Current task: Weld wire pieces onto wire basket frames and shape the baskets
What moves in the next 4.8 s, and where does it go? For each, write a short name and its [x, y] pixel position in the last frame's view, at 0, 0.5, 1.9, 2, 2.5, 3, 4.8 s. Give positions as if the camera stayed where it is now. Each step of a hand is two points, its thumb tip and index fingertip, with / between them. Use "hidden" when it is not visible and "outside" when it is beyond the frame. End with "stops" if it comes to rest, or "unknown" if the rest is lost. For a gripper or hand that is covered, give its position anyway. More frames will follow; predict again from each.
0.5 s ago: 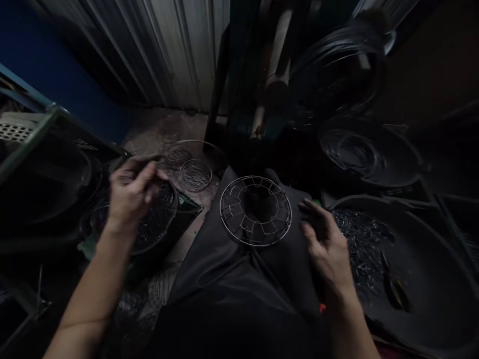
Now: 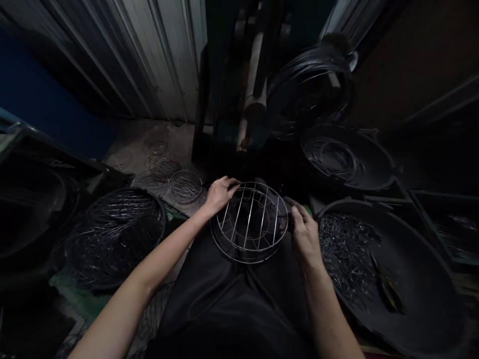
round wire basket frame: [249, 225] [247, 227] [249, 221] [248, 228] [252, 228] [249, 228] [251, 215]
round barred wire grate: [252, 216] [250, 217] [251, 214] [249, 222] [254, 221] [249, 223] [253, 228]
left hand: [239, 185]/[241, 183] [228, 193]/[235, 187] [235, 196]/[237, 183] [236, 197]/[240, 186] [233, 195]/[240, 192] [225, 203]/[229, 198] [241, 198]/[248, 172]
right hand: [291, 207]/[284, 199] [282, 215]/[281, 206] [278, 229]/[282, 218] [276, 232]/[281, 220] [270, 238]/[282, 225] [270, 239]/[283, 221] [317, 255]/[318, 239]

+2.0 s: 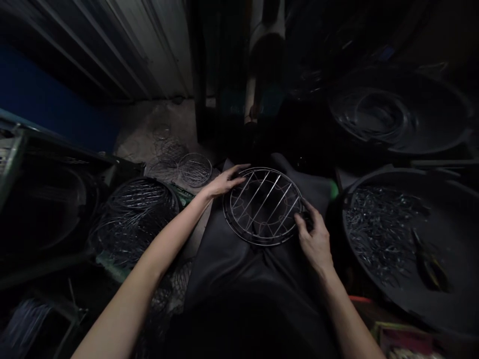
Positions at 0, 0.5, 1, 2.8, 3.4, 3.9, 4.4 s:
round wire basket frame: [263, 208] [268, 207] [264, 208] [266, 196] [271, 191] stops
round barred wire grate: [265, 203] [271, 201] [265, 204] [269, 213] [276, 201] [270, 200] [272, 199]
left hand: [247, 177]/[252, 164] [244, 175]/[252, 170] [236, 185]/[240, 178] [252, 180]/[259, 146] [257, 197]/[260, 169] [253, 196]/[255, 166] [255, 195]/[257, 165]
right hand: [297, 212]/[302, 198] [290, 219]/[304, 203] [291, 221]/[305, 199] [351, 239]/[353, 221] [370, 235]/[368, 227] [349, 227]/[361, 234] [368, 234]/[364, 242]

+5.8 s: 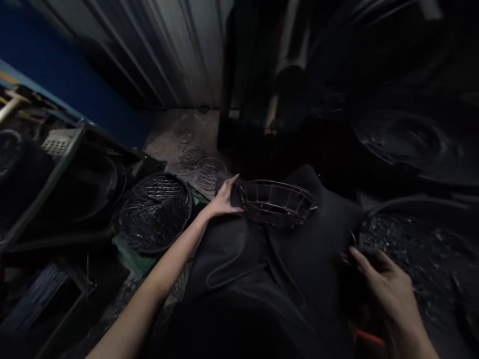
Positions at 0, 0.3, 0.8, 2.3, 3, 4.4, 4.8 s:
round wire basket frame: [277, 203] [273, 202] [286, 197] [270, 208] [274, 203] [275, 163] [273, 158]
round barred wire grate: [275, 211] [272, 211] [285, 206] [268, 216] [272, 215] hidden [272, 167]
small bent wire piece: [352, 238] [340, 234] [360, 242] [364, 195] [308, 212] hidden [270, 158]
left hand: [246, 210]/[238, 173] [245, 209]/[244, 183] [247, 203]/[251, 178] [245, 210]/[244, 185] [251, 212]/[255, 177] unknown
right hand: [346, 247]/[350, 248] [336, 243]/[339, 243] [370, 242]/[371, 243] [363, 207]/[361, 212] [308, 211]/[311, 214] [267, 172]/[267, 168] [270, 166]/[271, 170]

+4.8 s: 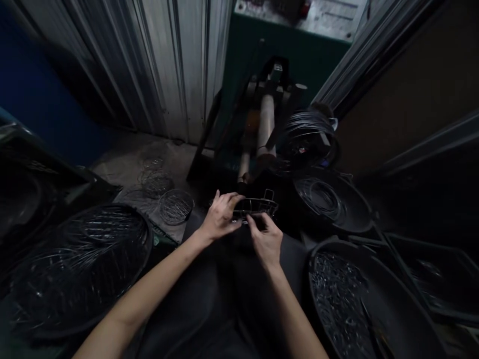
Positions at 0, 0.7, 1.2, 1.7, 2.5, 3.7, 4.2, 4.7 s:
round wire basket frame: [253, 209] [258, 198] [257, 195] [257, 192] [252, 190] hidden hidden [260, 240]
round barred wire grate: [251, 217] [256, 204] [256, 200] [255, 198] [251, 195] hidden hidden [259, 251]
small bent wire piece: [250, 209] [254, 199] [253, 196] [253, 194] [250, 191] hidden hidden hidden
left hand: [241, 220]/[246, 199] [245, 210]/[246, 191] [243, 206]/[245, 188] [243, 204]/[243, 187] [242, 201]/[240, 187] unknown
right hand: [251, 217]/[250, 219] [255, 207]/[253, 208] [254, 203]/[252, 204] [252, 201]/[252, 203] [251, 198]/[250, 200] [328, 306]/[331, 307] [351, 318]/[353, 322] [296, 285]/[294, 285]

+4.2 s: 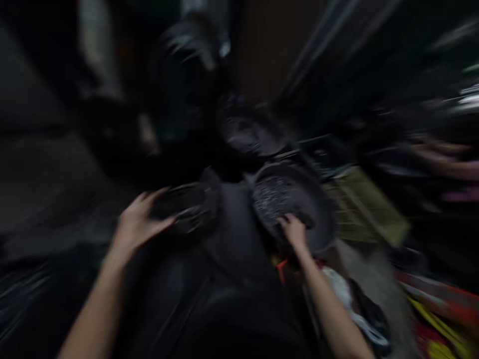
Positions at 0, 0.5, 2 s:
round wire basket frame: hidden [187, 212] [157, 176]
round barred wire grate: hidden [190, 223] [159, 184]
small bent wire piece: hidden [228, 223] [156, 175]
right hand: [279, 219]/[281, 220] [235, 226]/[236, 226] [159, 183]/[159, 183]

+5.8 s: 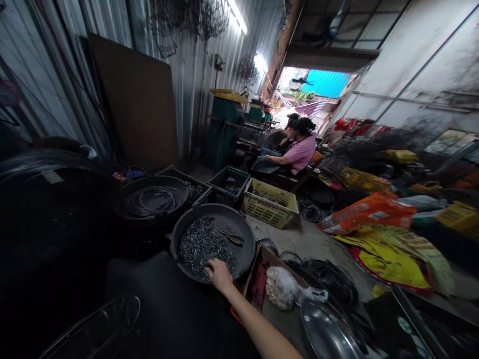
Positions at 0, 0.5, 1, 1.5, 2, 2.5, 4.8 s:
round wire basket frame: hidden hidden [36, 354] [29, 353] outside outside hidden
small bent wire piece: hidden hidden [173, 285] [43, 334] outside outside hidden
right hand: [207, 268]/[205, 268] [208, 269]/[204, 267] [172, 292]/[173, 292] [38, 346]/[62, 337] outside outside [205, 268]/[208, 264]

